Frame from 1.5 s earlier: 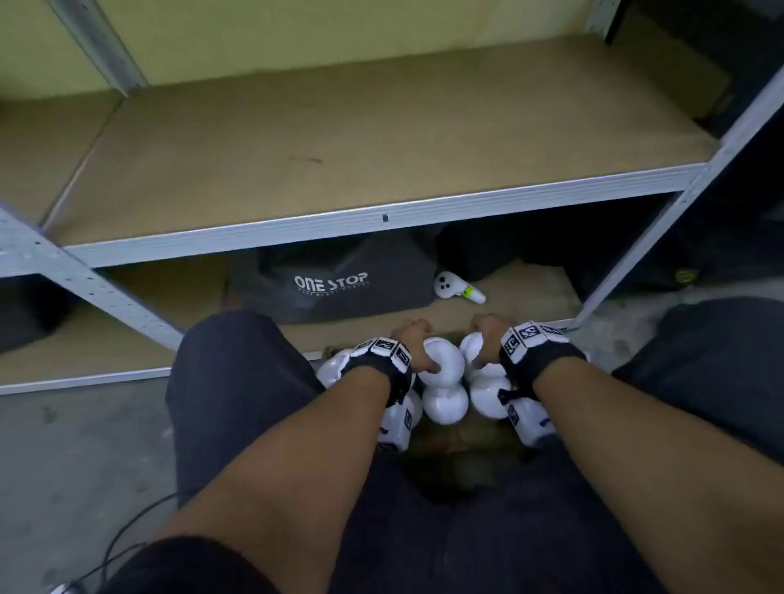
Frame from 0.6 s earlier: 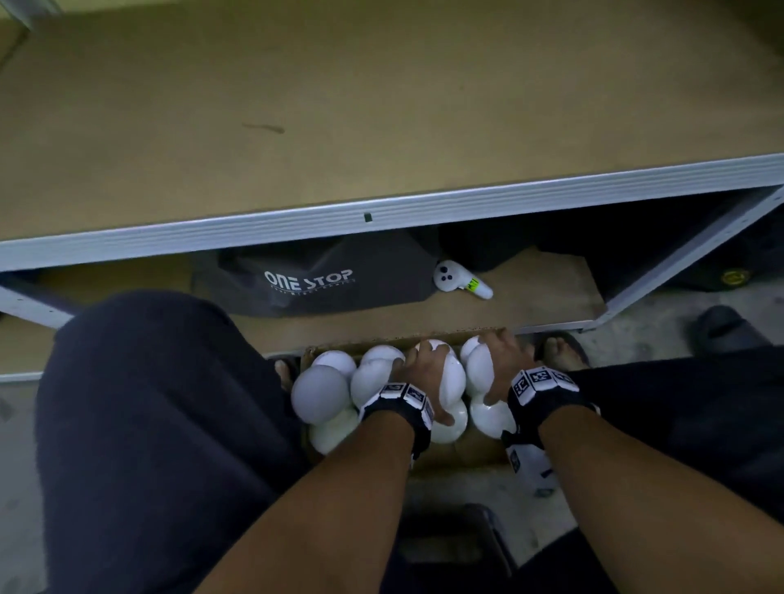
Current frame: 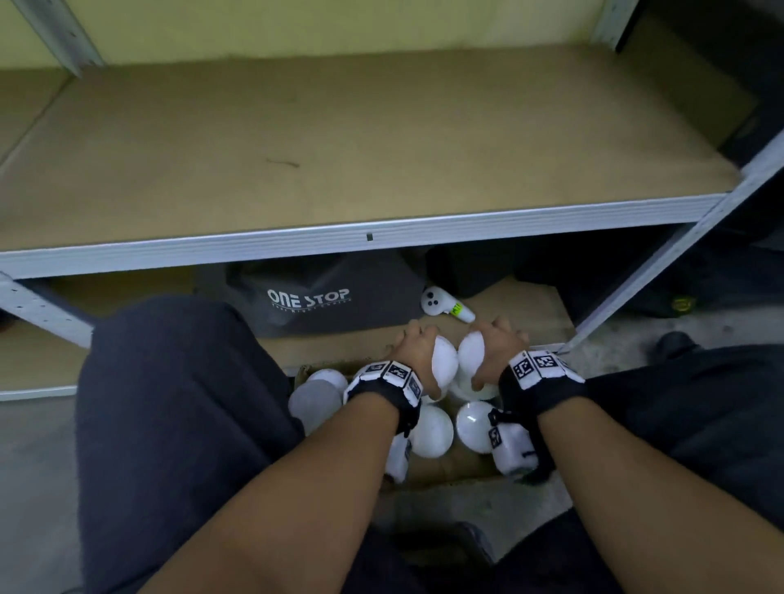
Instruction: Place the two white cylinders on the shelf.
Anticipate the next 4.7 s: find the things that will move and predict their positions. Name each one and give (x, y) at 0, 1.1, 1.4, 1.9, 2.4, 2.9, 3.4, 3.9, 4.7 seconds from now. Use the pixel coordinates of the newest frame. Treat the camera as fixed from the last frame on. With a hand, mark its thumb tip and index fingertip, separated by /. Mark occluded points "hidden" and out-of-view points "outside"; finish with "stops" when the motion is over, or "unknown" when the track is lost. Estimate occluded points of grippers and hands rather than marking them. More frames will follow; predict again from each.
white cylinder: (437, 365) (417, 157) (417, 158) (419, 154) (432, 124) (441, 70) (445, 40) (448, 33) (441, 37)
white cylinder: (477, 364) (495, 165) (490, 159) (493, 156) (499, 118) (494, 64) (492, 36) (494, 31) (500, 34)
left hand: (439, 399)/(435, 336) (439, 166)/(424, 114) (438, 166)/(419, 116) (377, 155)/(415, 124) (417, 126)/(429, 91) (427, 59)/(436, 33) (438, 34)/(443, 12) (447, 38)/outside (373, 150)/(369, 112)
right hand: (474, 391)/(469, 331) (476, 167)/(481, 118) (474, 158)/(483, 112) (509, 148)/(496, 133) (512, 102)/(504, 93) (504, 45)/(500, 42) (499, 16)/(496, 18) (499, 28)/(501, 2) (424, 136)/(418, 116)

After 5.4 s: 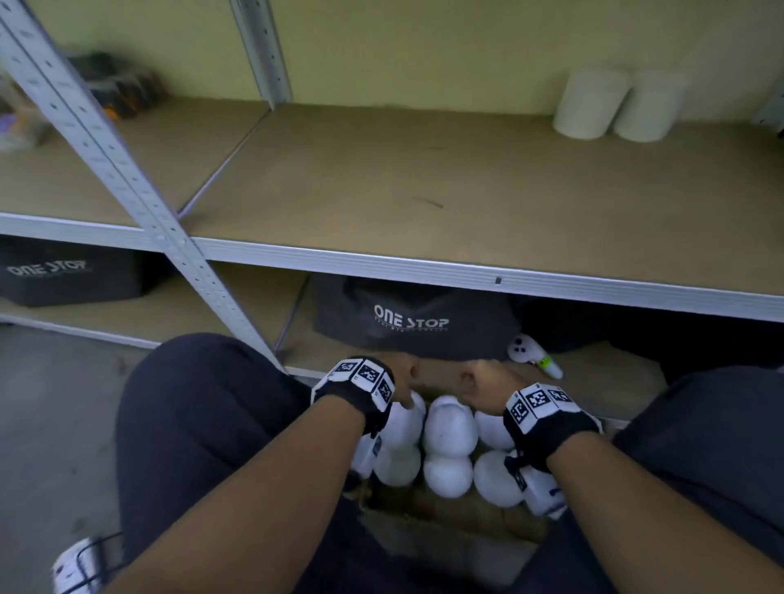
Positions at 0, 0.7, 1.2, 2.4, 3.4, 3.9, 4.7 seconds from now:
white cylinder: (399, 424) (404, 420) (427, 388) (499, 219) (487, 211) (477, 169) (487, 118)
white cylinder: (450, 430) (444, 431) (467, 395) (573, 227) (558, 214) (536, 164) (534, 112)
left hand: (412, 410)/(412, 380) (402, 451)/(412, 403) (425, 424)/(430, 365) (520, 231)/(506, 184) (487, 199)/(500, 192) (480, 151)/(489, 147) (487, 91)/(496, 91)
right hand: (462, 393)/(470, 399) (440, 465)/(437, 411) (462, 430)/(466, 374) (559, 250)/(578, 186) (575, 210)/(567, 193) (551, 159)/(546, 147) (547, 99)/(545, 91)

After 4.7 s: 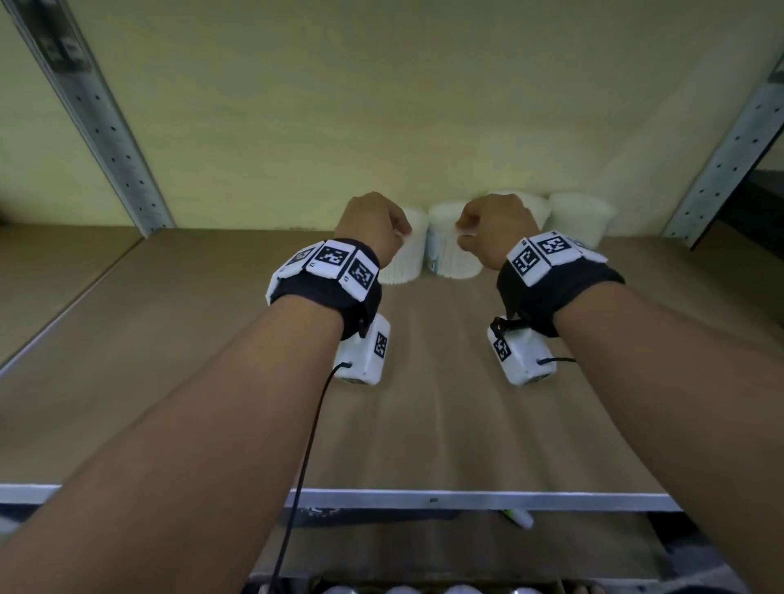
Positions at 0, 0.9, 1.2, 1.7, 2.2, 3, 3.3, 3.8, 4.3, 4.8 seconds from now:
white cylinder: (403, 245) (403, 223) stops
left hand: (394, 228)/(406, 226) (404, 249)/(403, 210) (423, 318)/(425, 272) (547, 571)/(528, 497) outside outside outside outside outside outside/(501, 544)
right hand: (465, 234)/(461, 222) (479, 260)/(480, 219) (528, 339)/(519, 299) (628, 555)/(609, 516) outside outside outside outside outside outside

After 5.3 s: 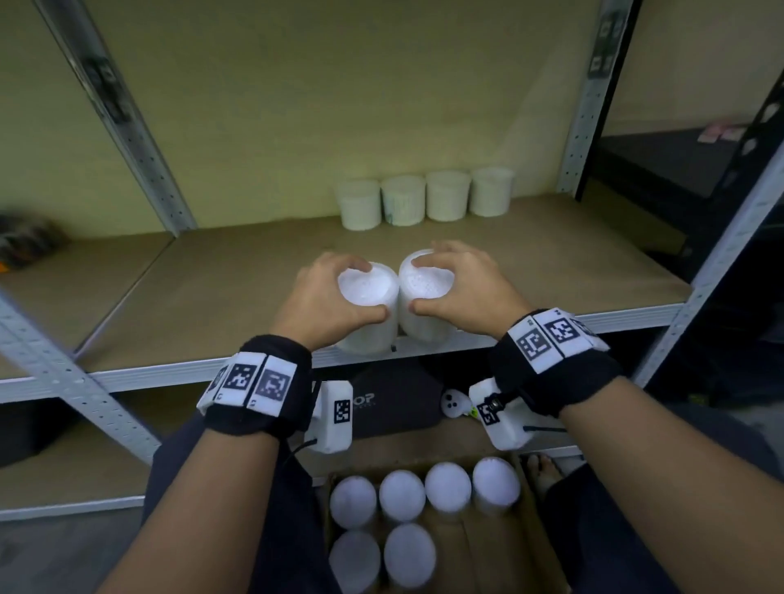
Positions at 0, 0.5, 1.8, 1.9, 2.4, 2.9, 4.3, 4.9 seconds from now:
white cylinder: (368, 305) (364, 302) (284, 245) (277, 238) (272, 216) (280, 207) (276, 214) (276, 214)
white cylinder: (426, 294) (420, 293) (324, 236) (317, 229) (307, 209) (312, 203) (319, 210) (319, 210)
left hand: (389, 310)/(373, 273) (385, 305)/(366, 277) (280, 243)/(279, 233) (274, 235)/(273, 227) (268, 213)/(267, 207) (274, 208)/(274, 194) (322, 378)/(316, 357) (353, 498)/(351, 478)
right hand: (406, 306)/(409, 264) (399, 304)/(406, 264) (332, 237)/(324, 224) (324, 229)/(316, 217) (317, 206)/(309, 199) (324, 200)/(313, 194) (353, 366)/(352, 351) (390, 491)/(393, 474)

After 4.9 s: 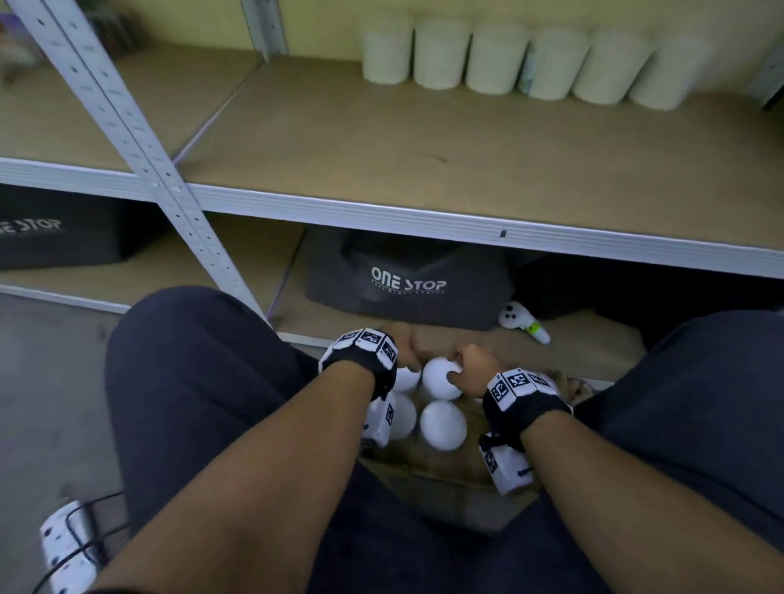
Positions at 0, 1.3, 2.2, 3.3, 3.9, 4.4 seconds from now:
white cylinder: (398, 415) (401, 411) (453, 319) (511, 165) (512, 163) (526, 150)
white cylinder: (442, 425) (440, 419) (502, 334) (585, 181) (581, 177) (597, 165)
left hand: (415, 368)/(414, 352) (403, 432)/(408, 387) (460, 348)/(457, 285) (530, 178)/(511, 136) (505, 167)/(514, 149) (510, 147)/(530, 138)
right hand: (450, 373)/(452, 359) (430, 423)/(434, 395) (495, 367)/(481, 311) (558, 190)/(574, 152) (579, 191)/(577, 148) (598, 177)/(593, 137)

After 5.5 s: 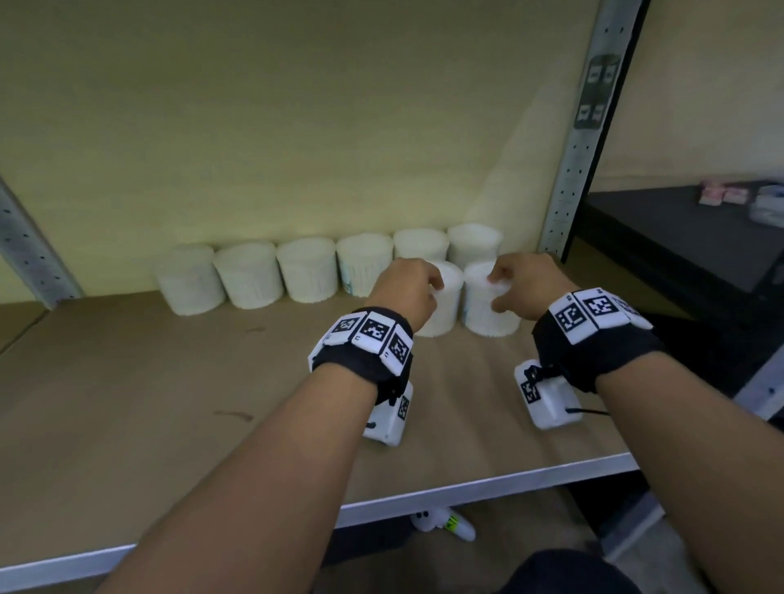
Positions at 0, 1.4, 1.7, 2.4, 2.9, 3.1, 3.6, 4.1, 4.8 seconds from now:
left hand: (427, 289)/(440, 278) (467, 437)/(460, 395) (488, 593)/(479, 545) outside outside outside outside outside outside/(389, 565)
right hand: (498, 305)/(493, 279) (524, 425)/(519, 394) (529, 532)/(524, 518) outside outside outside outside outside outside/(443, 542)

